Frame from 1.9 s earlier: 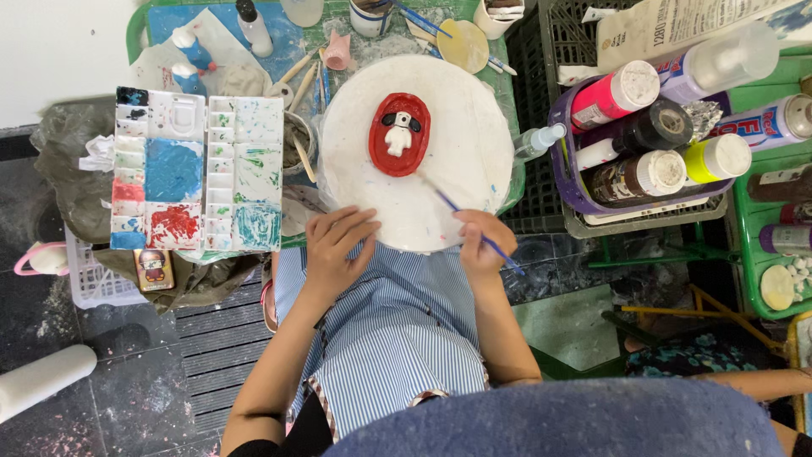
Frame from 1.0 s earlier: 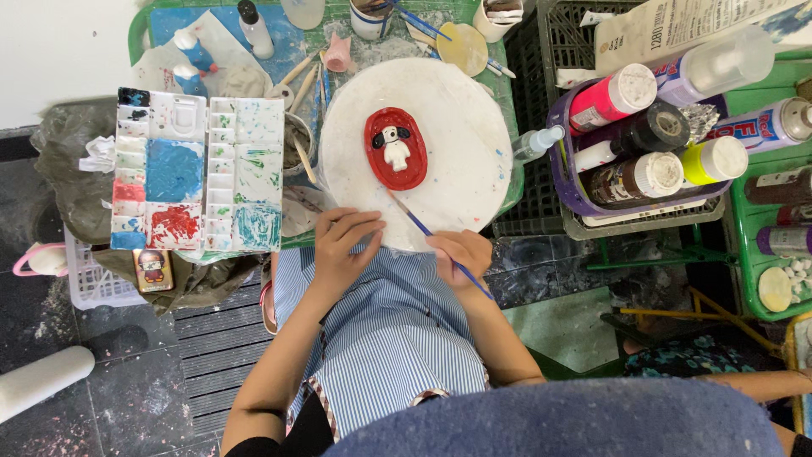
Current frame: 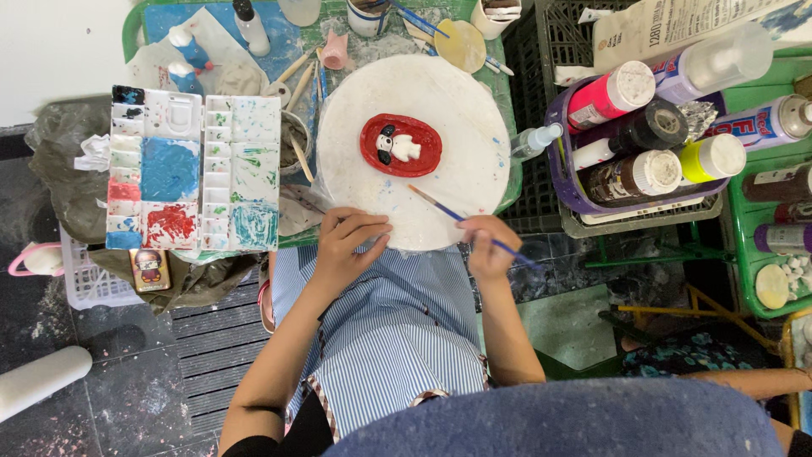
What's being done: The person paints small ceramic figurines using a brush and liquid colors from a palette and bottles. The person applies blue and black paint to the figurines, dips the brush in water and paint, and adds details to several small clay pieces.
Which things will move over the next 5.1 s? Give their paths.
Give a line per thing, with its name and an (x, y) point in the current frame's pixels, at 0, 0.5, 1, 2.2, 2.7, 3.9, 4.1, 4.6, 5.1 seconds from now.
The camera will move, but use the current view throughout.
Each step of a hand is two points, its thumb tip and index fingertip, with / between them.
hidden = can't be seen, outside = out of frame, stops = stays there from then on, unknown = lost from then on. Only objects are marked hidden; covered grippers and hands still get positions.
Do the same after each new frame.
blue paintbrush: (472, 226) (468, 217) (450, 221) (481, 229) (416, 254) (416, 200) (429, 157) (441, 151) (440, 153)
blue figurine with white hat: (184, 77) (184, 77) (184, 77) (184, 77) (184, 77) (184, 77) (184, 77) (208, 87) (164, 73)
left hand: (386, 236)/(387, 227) (385, 235)/(387, 225) (386, 236)/(387, 227) (388, 237)/(389, 228) (327, 264)/(325, 255) (327, 273)/(318, 270) (279, 221)/(273, 227) (227, 97)/(195, 94) (176, 87)/(153, 63)
right hand: (482, 226)/(466, 225) (474, 218)/(463, 218) (446, 220)/(440, 216) (498, 234)/(492, 229) (417, 255)/(416, 251) (415, 201)/(415, 197) (431, 159)/(445, 158) (441, 152)/(455, 156) (440, 154)/(451, 155)

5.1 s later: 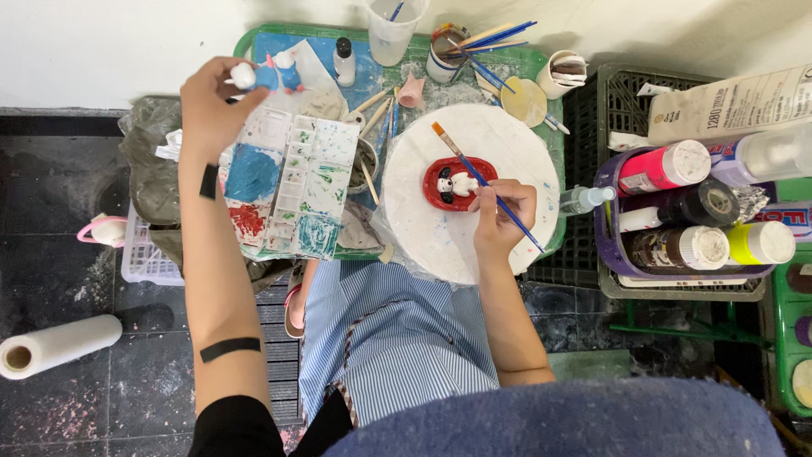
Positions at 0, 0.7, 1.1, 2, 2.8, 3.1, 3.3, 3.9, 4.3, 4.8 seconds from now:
blue paintbrush: (487, 187) (466, 194) (466, 208) (463, 212) (459, 214) (463, 214) (465, 214) (503, 210) (543, 206) (546, 174)
blue figurine with white hat: (258, 77) (386, 205) (418, 220) (417, 224) (419, 224) (423, 220) (428, 216) (468, 222) (507, 213) (518, 179)
left hand: (264, 90)/(251, 68) (387, 225)/(382, 186) (420, 240)/(411, 197) (410, 233)/(419, 219) (424, 234)/(417, 215) (415, 227)/(421, 207) (422, 234)/(424, 206) (457, 238)/(462, 207) (472, 241)/(470, 210) (293, 113)/(270, 73)
right hand: (487, 187)/(498, 190) (433, 230)/(455, 217) (433, 239)/(457, 228) (434, 243)/(458, 235) (418, 249)/(452, 234) (427, 244)/(455, 235) (431, 242)/(455, 233) (463, 241)/(498, 227) (497, 231)/(539, 218) (508, 192)/(542, 185)

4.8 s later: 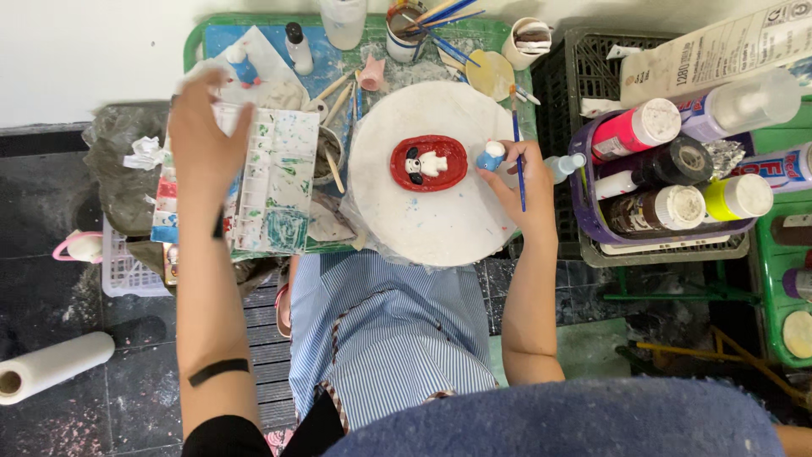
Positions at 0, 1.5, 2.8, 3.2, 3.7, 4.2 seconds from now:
blue paintbrush: (518, 147) (433, 193) (501, 208) (522, 201) (506, 205) (510, 205)
blue figurine with white hat: (241, 65) (389, 211) (429, 230) (401, 215) (413, 208) (417, 210)
left hand: (252, 112)/(222, 73) (390, 226)/(370, 176) (422, 240)/(426, 205) (403, 229)/(406, 197) (414, 220)/(421, 187) (420, 227)/(418, 189)
right hand: (482, 170)/(514, 159) (400, 225)/(430, 219) (469, 224)/(491, 229) (487, 204)/(504, 216) (476, 207)/(488, 218) (511, 203)/(496, 192)

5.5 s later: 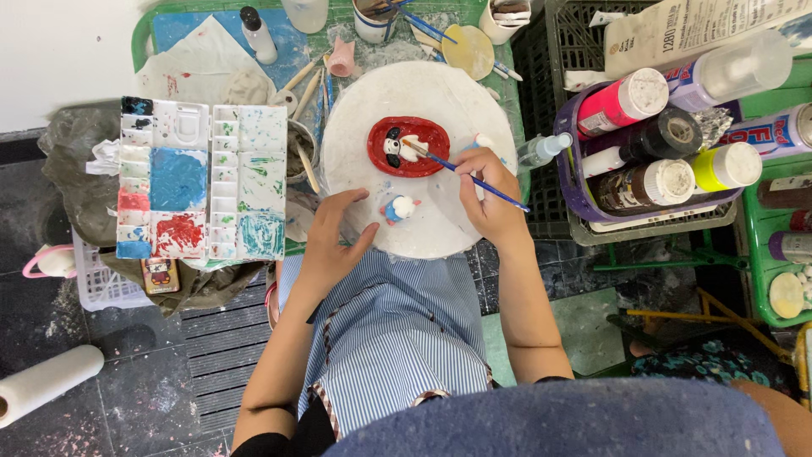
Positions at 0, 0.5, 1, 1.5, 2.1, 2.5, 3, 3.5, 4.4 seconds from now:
blue paintbrush: (464, 174) (467, 169) (486, 175) (465, 227) (468, 248) (465, 236) (443, 196) (452, 188) (450, 191)
pink tweezers: hidden hidden hidden (317, 226) (317, 228) (315, 228) (311, 203) (367, 202) (405, 235)
left hand: (375, 228)/(361, 192) (375, 228)/(360, 191) (356, 259)/(345, 241) (331, 255)/(323, 238) (338, 241)/(320, 243) (325, 248)/(308, 250) (324, 240)/(307, 233) (366, 228)/(353, 214) (394, 245)/(392, 230)
right hand: (465, 174)/(466, 169) (468, 167)/(469, 163) (493, 176)/(488, 174) (473, 231)/(468, 224) (465, 257)/(463, 246) (464, 249)/(460, 235) (456, 217)/(441, 190) (451, 186)/(451, 170) (412, 230)/(412, 222)

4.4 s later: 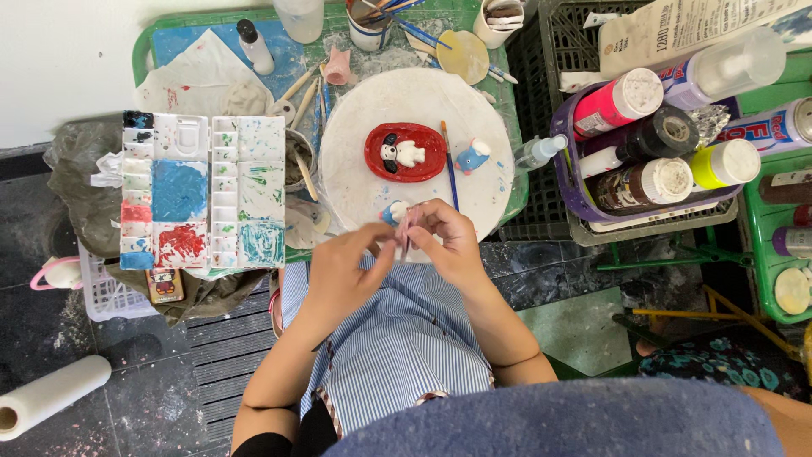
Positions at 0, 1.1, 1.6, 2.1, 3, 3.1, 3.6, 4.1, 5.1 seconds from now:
pink tweezers: (405, 235) (443, 148) (421, 147) (419, 149) (419, 147) (419, 146) (419, 149) (419, 149) (344, 259)
left hand: (394, 245)/(392, 231) (357, 195)/(349, 182) (338, 213)/(328, 203) (330, 222)/(320, 213) (339, 227)/(331, 218) (339, 227)/(332, 218) (338, 226)/(330, 217) (338, 228)/(330, 217) (333, 277)/(326, 265)
right hand: (411, 231)/(411, 222) (449, 156)/(454, 138) (440, 155)/(431, 140) (440, 156)/(429, 141) (443, 154)/(430, 139) (442, 152)/(429, 138) (439, 152)/(429, 142) (438, 153)/(427, 143) (355, 274)/(351, 260)

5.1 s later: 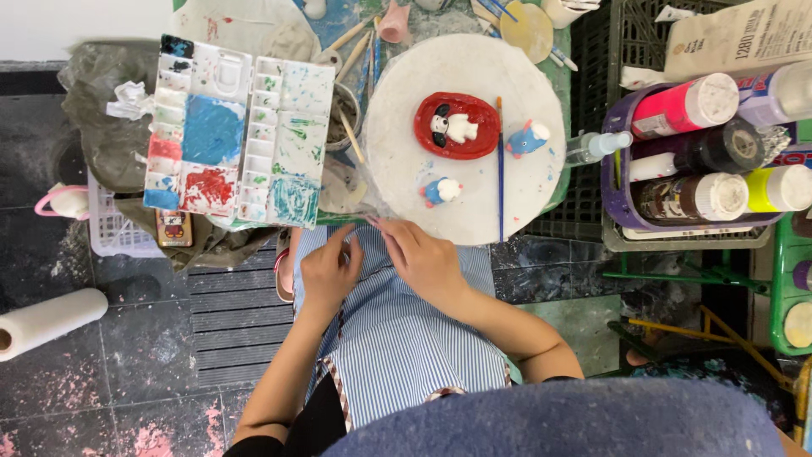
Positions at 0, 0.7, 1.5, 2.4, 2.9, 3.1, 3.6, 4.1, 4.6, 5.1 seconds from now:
pink tweezers: (376, 222) (383, 237) (476, 157) (475, 146) (476, 145) (475, 144) (476, 142) (478, 143) (488, 141) (408, 238)
left hand: (355, 240)/(349, 226) (344, 219)/(336, 198) (396, 221)/(395, 207) (395, 220)/(394, 205) (394, 219)/(394, 207) (394, 219)/(394, 207) (394, 219)/(394, 206) (394, 219)/(394, 206) (395, 220)/(395, 207) (360, 230)/(346, 219)
right hand: (384, 239)/(383, 224) (386, 243)/(382, 226) (477, 165)/(480, 156) (485, 161)/(482, 154) (486, 162)/(484, 155) (486, 161)/(484, 154) (487, 159)/(486, 153) (487, 159)/(486, 153) (499, 158)/(502, 155) (413, 255)/(416, 247)

